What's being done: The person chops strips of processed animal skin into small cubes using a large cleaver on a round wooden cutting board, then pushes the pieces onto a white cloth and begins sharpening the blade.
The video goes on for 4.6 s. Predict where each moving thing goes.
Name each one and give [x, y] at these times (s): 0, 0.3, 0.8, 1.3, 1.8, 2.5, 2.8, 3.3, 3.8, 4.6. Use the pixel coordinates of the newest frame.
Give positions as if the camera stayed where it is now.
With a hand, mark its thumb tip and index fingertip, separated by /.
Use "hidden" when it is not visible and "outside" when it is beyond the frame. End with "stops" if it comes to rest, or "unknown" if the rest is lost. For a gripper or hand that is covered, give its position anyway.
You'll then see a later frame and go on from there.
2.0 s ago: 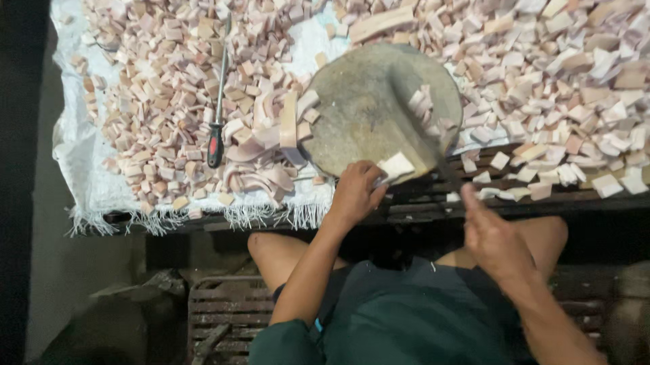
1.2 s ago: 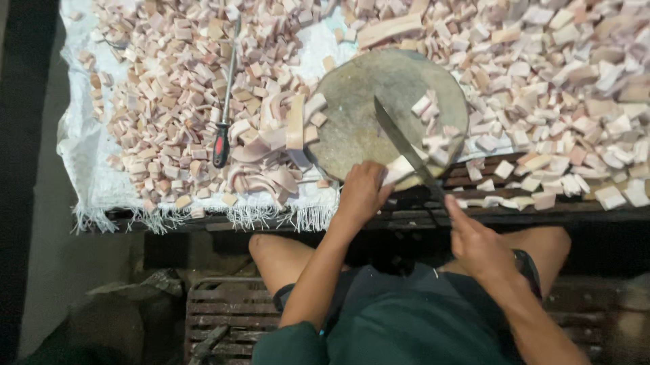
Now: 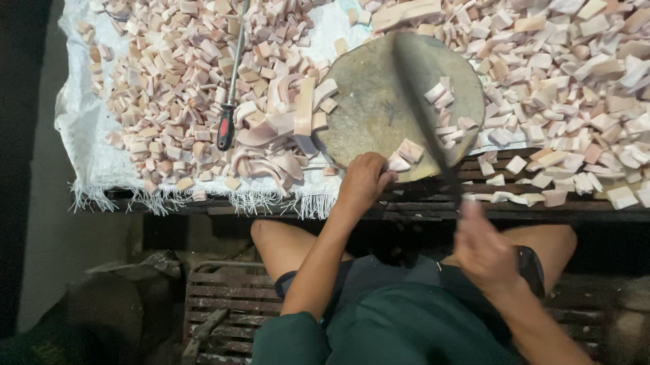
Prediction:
large cleaver: [431, 132] [421, 147] [486, 114] [454, 145] [429, 157] [459, 131] [420, 157] [426, 143] [417, 152] [460, 134]
short curved skin strip: [304, 111] [304, 111] [305, 108] [389, 141] [411, 164] [400, 168] [396, 169] [391, 167] [387, 170] hidden
long wavy pink skin strip: [279, 125] [279, 125] [279, 125] [279, 125] [279, 125] [279, 125] [279, 125] [279, 125] [279, 125] [316, 121]
left hand: [394, 176]/[384, 170] [390, 179]/[382, 175] [313, 126]/[293, 114] [385, 165]/[392, 154] [386, 185]/[396, 168] [387, 185]/[385, 176] [392, 181]/[386, 173] [393, 179]/[382, 175] [369, 172]/[364, 157] [337, 126]/[331, 122]
right hand: [466, 229]/[464, 218] [460, 227]/[461, 196] [499, 192]/[499, 160] [475, 222]/[484, 192] [477, 228]/[475, 210] [482, 230]/[485, 196] [461, 237]/[459, 199] [464, 237]/[460, 204] [456, 238]/[455, 204] [479, 213]/[486, 183]

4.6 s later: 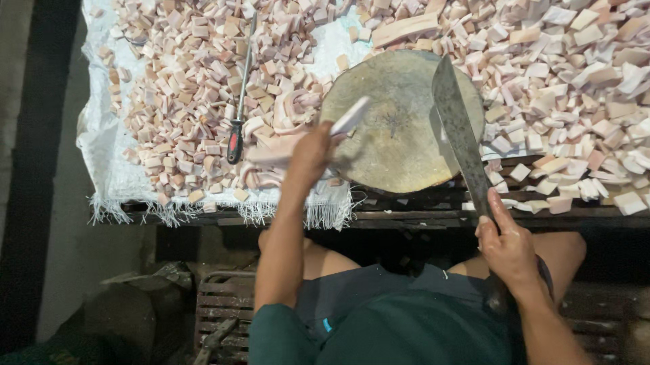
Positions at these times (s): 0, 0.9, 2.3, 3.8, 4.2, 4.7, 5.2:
large cleaver: [464, 142] [391, 167] [480, 109] [412, 161] [403, 160] [399, 164] [408, 153]
long wavy pink skin strip: [317, 137] [375, 165] [395, 165] [380, 168] [368, 171] [359, 170] [363, 165]
left hand: [342, 135]/[336, 131] [344, 182]/[336, 172] [392, 180]/[392, 163] [376, 196]/[375, 176] [369, 185]/[375, 176] [369, 178]/[373, 176] [369, 175]/[370, 173]
right hand: [485, 220]/[492, 190] [430, 241]/[428, 209] [490, 225]/[495, 220] [459, 238]/[453, 203] [457, 231]/[451, 200] [447, 232]/[441, 201] [453, 235]/[449, 200]

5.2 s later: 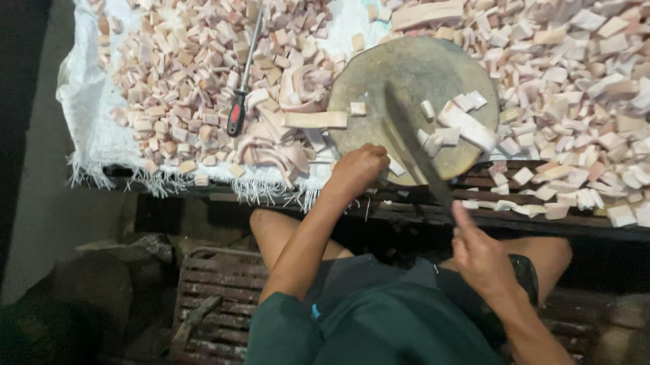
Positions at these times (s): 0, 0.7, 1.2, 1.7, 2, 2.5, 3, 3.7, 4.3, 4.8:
large cleaver: [420, 154] [545, 149] [479, 167] [448, 177] [463, 160] [454, 154] [448, 170] [497, 144] [472, 163] [426, 176]
curled pink half strip of skin: [468, 127] [478, 138] [429, 78] [383, 106] [379, 116] [379, 116] [379, 116] [390, 116] [388, 180] [382, 181]
left hand: [377, 173]/[379, 171] [477, 127]/[478, 123] [408, 95]/[414, 79] [375, 114]/[370, 100] [414, 163]/[415, 149] [404, 184]/[409, 164] [396, 178]/[401, 167] [395, 142]/[391, 127] [365, 185]/[373, 175] [363, 184]/[367, 179]
right hand: [457, 242]/[457, 207] [529, 228]/[546, 200] [495, 259]/[510, 230] [474, 258]/[479, 227] [484, 248]/[489, 215] [484, 246]/[491, 216] [479, 260]/[484, 225] [514, 221]/[524, 192] [492, 256]/[500, 225] [459, 256]/[458, 223]

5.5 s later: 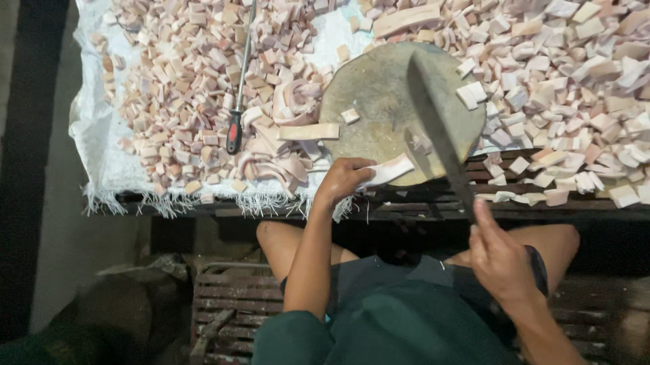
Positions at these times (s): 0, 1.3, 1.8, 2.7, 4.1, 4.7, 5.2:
large cleaver: [441, 140] [420, 143] [429, 133] [420, 146] [484, 133] [497, 119] [488, 103]
curled pink half strip of skin: [382, 172] [389, 161] [390, 161] [396, 162] hidden hidden hidden
flat tan skin strip: [310, 132] [310, 132] [310, 132] [310, 132] [419, 165] [414, 165] [412, 163]
left hand: [372, 171]/[372, 163] [380, 180]/[371, 164] [390, 177]/[382, 163] [372, 164]/[371, 148] [416, 165]/[407, 172] [396, 179]/[389, 165] [403, 179]/[396, 163]
right hand: [471, 235]/[473, 201] [460, 228]/[457, 192] [468, 228]/[465, 196] [458, 230]/[458, 195] [500, 225]/[511, 196] [503, 234]/[516, 199] [499, 228]/[516, 201]

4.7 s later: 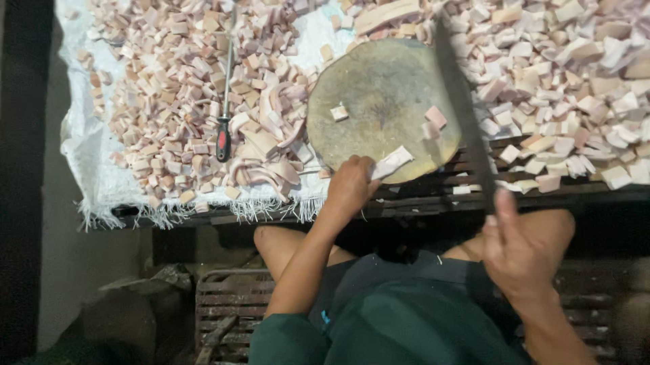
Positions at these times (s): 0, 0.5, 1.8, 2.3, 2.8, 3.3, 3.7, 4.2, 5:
large cleaver: [466, 117] [454, 103] [399, 146] [407, 131] [388, 183] [438, 90] [415, 145] [469, 111] [465, 120]
flat tan skin strip: [388, 165] [388, 164] [376, 171] hidden hidden hidden hidden hidden hidden
long peach skin strip: hidden hidden hidden [268, 94] [271, 93] [346, 104] [345, 106] [357, 108] [357, 108]
curved white skin strip: hidden hidden hidden [233, 96] [227, 90] [294, 87] [313, 95] [338, 106] [338, 106]
straight beige skin strip: hidden hidden hidden hidden [226, 100] [290, 109] [303, 124] [309, 125] [322, 126]
left hand: [377, 181]/[370, 168] [384, 181]/[377, 166] [324, 146]/[291, 136] [279, 115]/[236, 101] [271, 121]/[254, 114] [330, 141]/[310, 125] [306, 125]/[299, 115] [331, 137]/[324, 131] [407, 177]/[397, 155]
right hand: [482, 227]/[491, 191] [476, 220]/[487, 193] [446, 232]/[444, 202] [433, 195]/[436, 168] [444, 243]/[435, 210] [469, 162]/[465, 133] [464, 210]/[464, 182] [494, 189]/[497, 161] [485, 215]/[495, 184]

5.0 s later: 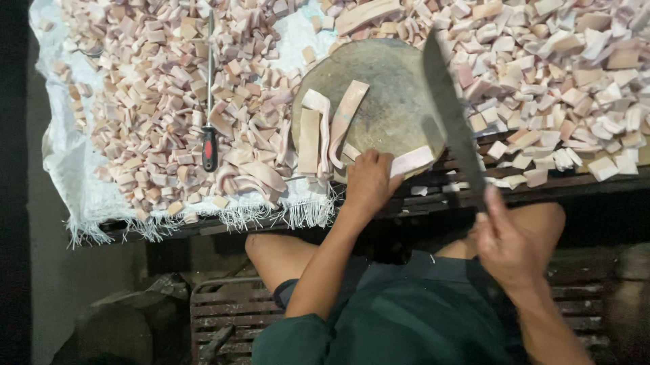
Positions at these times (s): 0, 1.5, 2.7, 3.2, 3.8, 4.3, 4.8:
large cleaver: [455, 122] [478, 107] [470, 127] [467, 138] [494, 100] [480, 131] [480, 120]
long peach skin strip: [345, 114] [345, 114] [355, 114] [383, 162] [381, 161] [385, 170] [383, 169]
left hand: [399, 181]/[388, 159] [402, 171]/[392, 155] [340, 137]/[334, 122] [362, 168]/[367, 151] [352, 192]/[356, 171] [360, 194]/[363, 171] [368, 190]/[367, 168]
right hand: [480, 218]/[489, 187] [487, 223]/[498, 198] [496, 203]/[495, 179] [489, 221]/[498, 191] [508, 216]/[509, 196] [502, 239]/[513, 212] [494, 234]/[500, 212]

